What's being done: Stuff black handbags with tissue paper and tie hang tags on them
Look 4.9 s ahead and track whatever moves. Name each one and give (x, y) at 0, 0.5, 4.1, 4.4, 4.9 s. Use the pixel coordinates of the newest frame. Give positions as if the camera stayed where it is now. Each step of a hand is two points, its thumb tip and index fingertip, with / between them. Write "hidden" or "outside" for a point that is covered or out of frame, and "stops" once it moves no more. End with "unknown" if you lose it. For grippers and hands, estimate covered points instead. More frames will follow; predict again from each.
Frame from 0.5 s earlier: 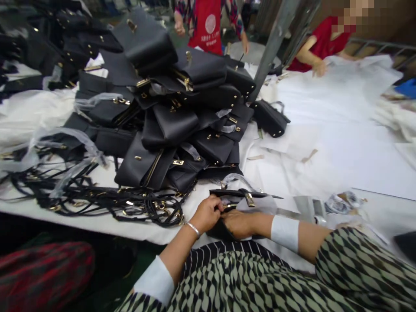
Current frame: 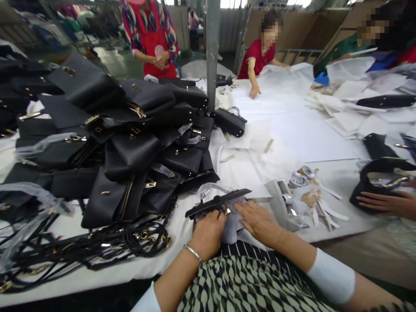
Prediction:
white tissue paper sheet: (232, 225) (233, 230) (230, 242) (232, 238) (236, 234)
black handbag with gold clasp: (220, 213) (219, 217) stops
left hand: (214, 232)/(225, 216) (223, 239)/(225, 228) (215, 245)/(221, 247) (222, 243)/(225, 234) (226, 236)/(226, 226)
right hand: (243, 222)/(234, 208) (237, 232)/(239, 226) unknown

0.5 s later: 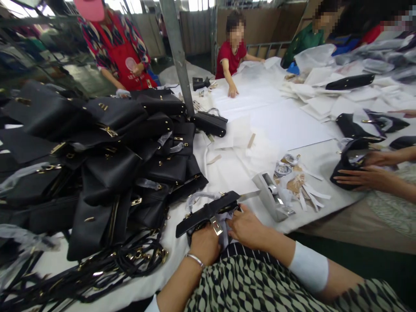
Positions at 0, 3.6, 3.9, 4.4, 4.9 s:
white tissue paper sheet: (224, 231) (223, 242) (224, 238) (227, 234) (225, 238)
left hand: (215, 241)/(216, 229) (207, 249)/(215, 250) (214, 245)/(217, 236) (219, 238)/(218, 228) (214, 245)/(217, 247)

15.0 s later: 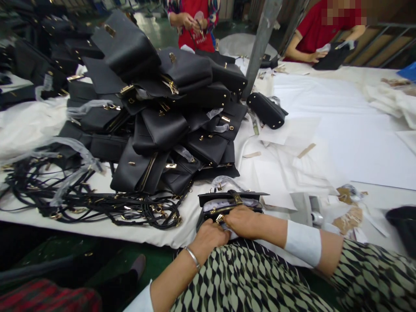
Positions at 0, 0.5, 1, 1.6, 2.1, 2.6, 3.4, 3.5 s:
white tissue paper sheet: (220, 206) (223, 206) (232, 220) (241, 221) (240, 227) (240, 227) (223, 199) (220, 194)
black handbag with gold clasp: (229, 211) (229, 211) (229, 208) (229, 212) (228, 210) (228, 212) (228, 209) (227, 203)
coiled strap in plastic wrap: (233, 221) (228, 223) (245, 202) (250, 180) (229, 201) hidden hidden hidden
left hand: (225, 236)/(223, 239) (224, 235)/(224, 237) (223, 218)/(223, 210) (226, 224)/(225, 209) (229, 227)/(229, 218) (228, 230)/(226, 217) (224, 209)/(225, 206) (228, 209)/(227, 202)

